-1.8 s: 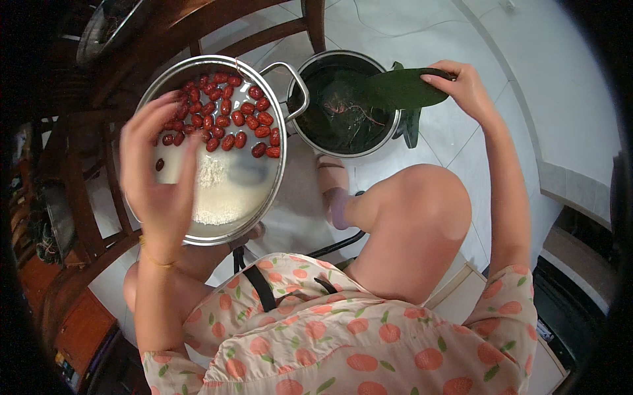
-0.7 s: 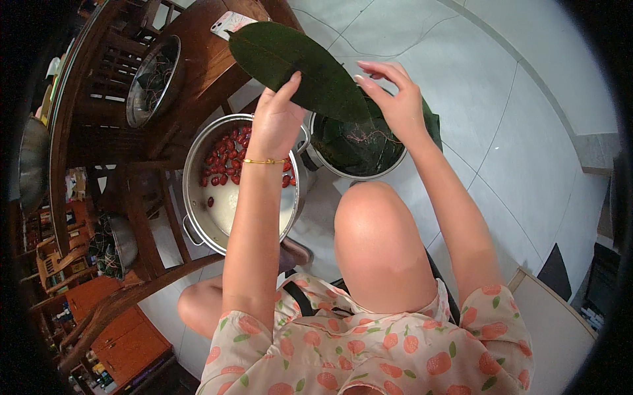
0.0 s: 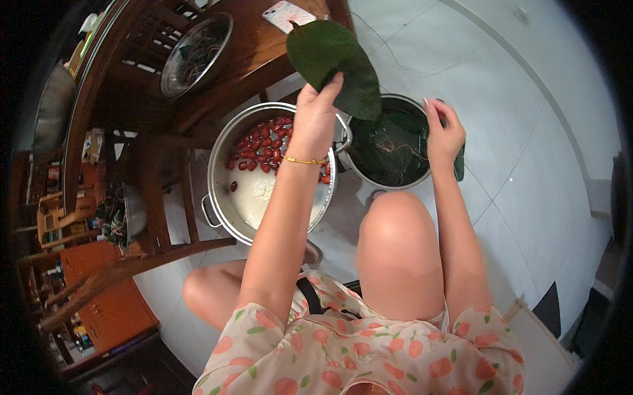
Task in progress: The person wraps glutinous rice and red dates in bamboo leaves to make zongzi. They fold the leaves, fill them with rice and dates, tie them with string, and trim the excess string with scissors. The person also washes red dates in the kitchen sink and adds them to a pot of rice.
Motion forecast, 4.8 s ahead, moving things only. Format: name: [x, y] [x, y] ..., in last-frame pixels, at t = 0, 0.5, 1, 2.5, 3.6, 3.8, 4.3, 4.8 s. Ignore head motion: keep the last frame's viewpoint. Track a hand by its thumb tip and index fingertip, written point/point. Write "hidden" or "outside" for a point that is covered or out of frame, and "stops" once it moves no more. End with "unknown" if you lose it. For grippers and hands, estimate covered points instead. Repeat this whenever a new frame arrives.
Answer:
long green bamboo leaf: [336, 67] [292, 76] [149, 167] [145, 173] [157, 187] stops
black-handled scissors: hidden hidden hidden [294, 169] [286, 170] [281, 174] [276, 159] [279, 162]
left hand: [340, 74]/[346, 63] [274, 83]/[285, 68] [138, 177]/[136, 155] [141, 181]/[142, 165] [127, 183]/[125, 169] stops
right hand: [419, 115]/[421, 108] [419, 119]/[417, 120] [313, 193]/[311, 187] [308, 168]/[301, 156] [284, 165]/[289, 175] [274, 166]/[285, 177] [280, 177]/[291, 160] [296, 173]/[295, 154]

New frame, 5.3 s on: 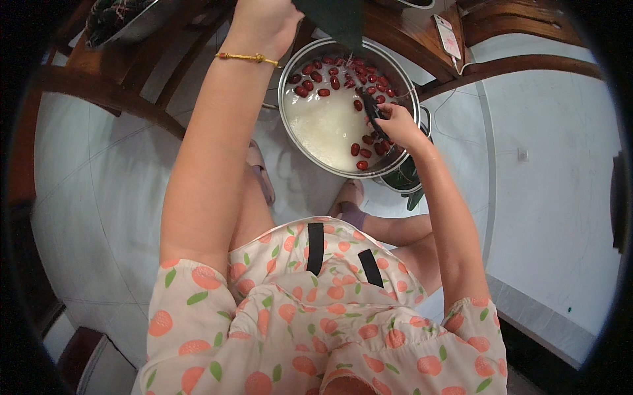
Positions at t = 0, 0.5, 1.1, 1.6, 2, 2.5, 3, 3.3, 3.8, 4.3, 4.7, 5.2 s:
long green bamboo leaf: [326, 12] outside [435, 55] [422, 93] [420, 97] [436, 127] [415, 145] [403, 143] [396, 142] [387, 143] [391, 70] [307, 79]
black-handled scissors: [368, 102] [373, 114] [440, 158] [440, 163] [439, 164] [435, 177] [447, 178] [442, 179] [433, 182] [422, 181] [428, 174] [460, 137]
left hand: outside outside [438, 40]/[444, 39] [427, 84]/[429, 80] [426, 88]/[428, 85] [452, 129]/[446, 126] [437, 155]/[425, 149] [430, 155]/[419, 151] [419, 155]/[409, 150] [411, 155]/[400, 149] [420, 60]/[416, 59] [322, 57]/[322, 52]
right hand: [371, 117]/[374, 111] [366, 124]/[380, 133] [439, 164]/[425, 168] [443, 165]/[425, 168] [442, 167]/[422, 174] [434, 182]/[425, 179] [447, 183]/[437, 184] [442, 184]/[431, 187] [433, 186]/[424, 194] [422, 186]/[413, 198] [424, 187]/[429, 188] [467, 155]/[482, 145]

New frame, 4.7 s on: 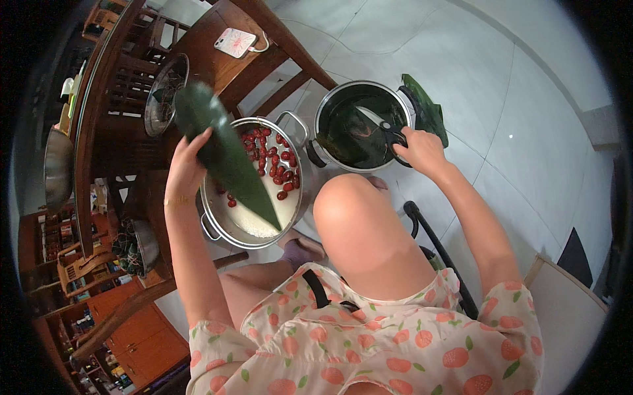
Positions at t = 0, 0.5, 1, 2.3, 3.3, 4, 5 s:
long green bamboo leaf: [226, 153] [221, 206] [222, 210] [221, 197] stops
black-handled scissors: [388, 129] [279, 139] [253, 139] hidden [269, 152] stops
left hand: [212, 134]/[218, 128] [202, 200]/[204, 191] [194, 211]/[194, 202] [229, 195]/[223, 189] [138, 262]/[136, 249] [263, 350]/[260, 351] [220, 329]/[220, 333]
right hand: [394, 147]/[405, 139] [313, 129]/[294, 112] [272, 134]/[263, 125] [262, 190]/[250, 188] [451, 132]/[437, 112] [422, 191]/[423, 187] [434, 117]/[436, 113]

